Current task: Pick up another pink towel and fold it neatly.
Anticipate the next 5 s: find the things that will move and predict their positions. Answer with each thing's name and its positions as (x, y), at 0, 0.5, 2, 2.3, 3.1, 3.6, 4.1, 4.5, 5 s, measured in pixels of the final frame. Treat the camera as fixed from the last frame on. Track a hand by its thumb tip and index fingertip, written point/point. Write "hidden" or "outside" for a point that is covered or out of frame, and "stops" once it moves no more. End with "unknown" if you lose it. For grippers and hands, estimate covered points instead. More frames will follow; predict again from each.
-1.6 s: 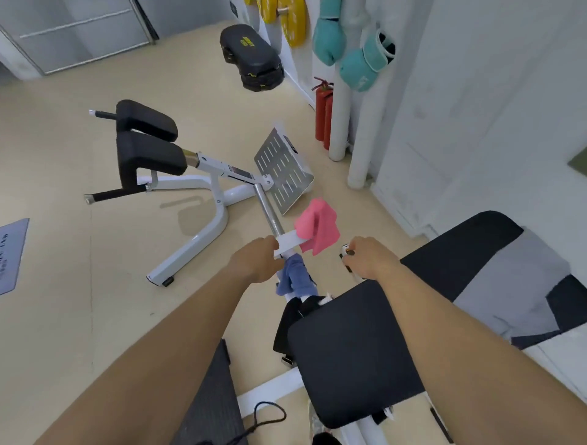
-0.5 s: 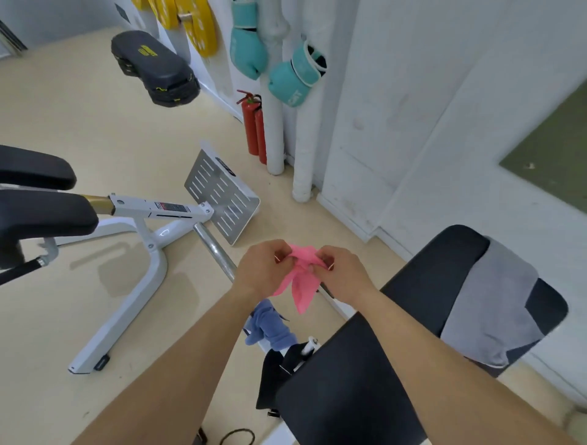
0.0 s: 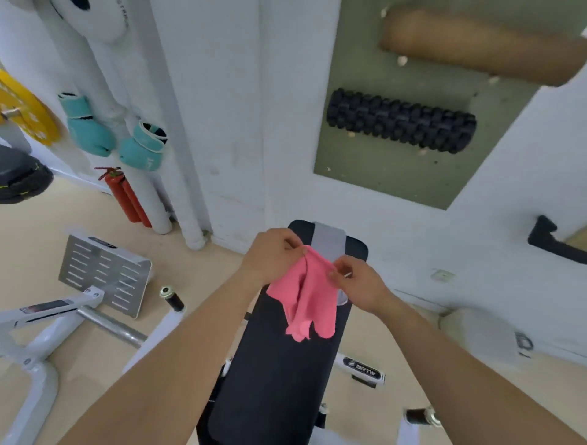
pink towel: (307, 292) (473, 334) outside outside outside outside outside outside outside
left hand: (304, 248)/(303, 251) (544, 294)/(567, 313) outside unknown
right hand: (329, 272)/(331, 275) (540, 367)/(548, 338) unknown

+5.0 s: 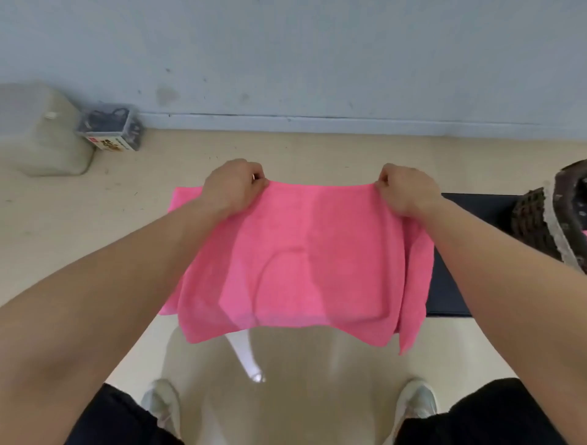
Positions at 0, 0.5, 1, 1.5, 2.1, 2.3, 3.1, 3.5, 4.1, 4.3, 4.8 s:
pink towel: (303, 257) (294, 267) (291, 270) (310, 258) (292, 267) (297, 256) (349, 285) (356, 275) (326, 247) (323, 248) (366, 262)
left hand: (264, 181)/(260, 184) (241, 248)/(238, 229) (224, 248)/(201, 220) (222, 220)/(204, 190) (390, 226)/(388, 200) (438, 204)/(447, 205) (457, 185)/(462, 185) (465, 174)/(469, 174) (469, 225)/(472, 196) (468, 226)/(473, 194) (232, 229)/(224, 206)
right hand: (382, 179)/(384, 182) (347, 252)/(347, 224) (288, 273)/(300, 229) (273, 253)/(291, 215) (429, 258)/(439, 232) (445, 275)/(440, 256) (441, 249)/(440, 242) (486, 271)/(488, 265) (454, 276)/(481, 246) (454, 267)/(479, 237) (275, 266)/(288, 225)

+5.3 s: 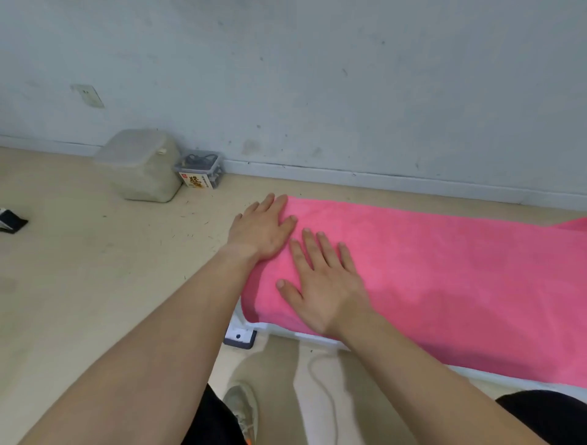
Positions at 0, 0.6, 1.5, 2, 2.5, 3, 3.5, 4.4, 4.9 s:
pink towel: (422, 284) (397, 282) (382, 284) (407, 281) (413, 279) (467, 303) (544, 310) (520, 315) (542, 326)
left hand: (292, 216)/(283, 194) (262, 251)/(249, 244) (254, 244)/(249, 254) (275, 201)/(273, 197) (254, 176)/(240, 190) (357, 139)/(365, 132) outside (575, 215)/(580, 210) (555, 243)/(551, 224)
right hand: (282, 276)/(295, 234) (265, 291)/(271, 249) (255, 277)/(266, 282) (267, 264)/(270, 270) (248, 271)/(256, 283) (453, 266)/(456, 283) outside outside (575, 235)/(560, 236)

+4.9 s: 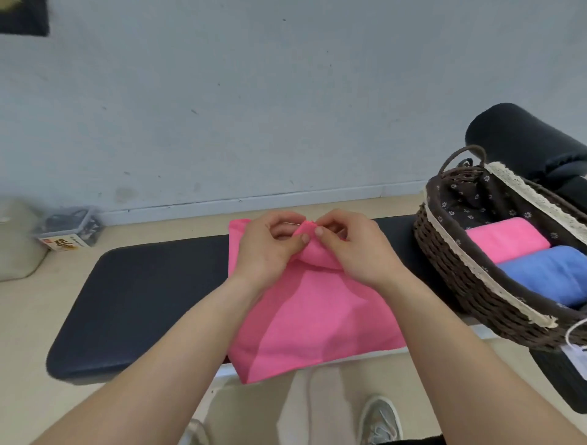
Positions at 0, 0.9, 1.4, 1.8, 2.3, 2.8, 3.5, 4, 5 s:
pink towel: (312, 307) (313, 303) (316, 303) (311, 300) (287, 299) (265, 319) (262, 264) (257, 288) (256, 292)
left hand: (309, 237)/(305, 223) (320, 221)/(322, 221) (338, 239)/(333, 222) (262, 239)/(264, 232) (195, 240)/(196, 236) (155, 221)/(156, 231) (188, 206)/(189, 206) (172, 308)/(166, 300) (172, 339)/(162, 334)
right hand: (316, 228)/(311, 231) (325, 227)/(324, 219) (343, 237)/(345, 232) (368, 226)/(369, 225) (363, 220)/(366, 219) (364, 203)/(367, 204) (326, 207)/(327, 205) (352, 294)/(350, 291) (360, 321)/(347, 322)

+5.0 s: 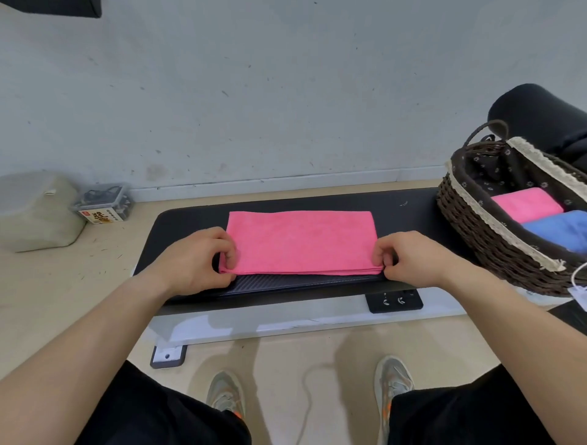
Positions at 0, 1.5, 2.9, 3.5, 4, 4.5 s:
pink towel: (303, 242) (296, 244) (311, 239) stops
left hand: (233, 278)/(225, 273) (238, 230)/(223, 234) (336, 221)/(334, 215) (295, 213)/(304, 201) (304, 231)/(299, 207) (285, 229)/(274, 230)
right hand: (392, 269)/(380, 270) (306, 255)/(304, 232) (348, 253)/(351, 238) (319, 227)/(312, 205) (317, 240)/(322, 209) (311, 227)/(314, 199)

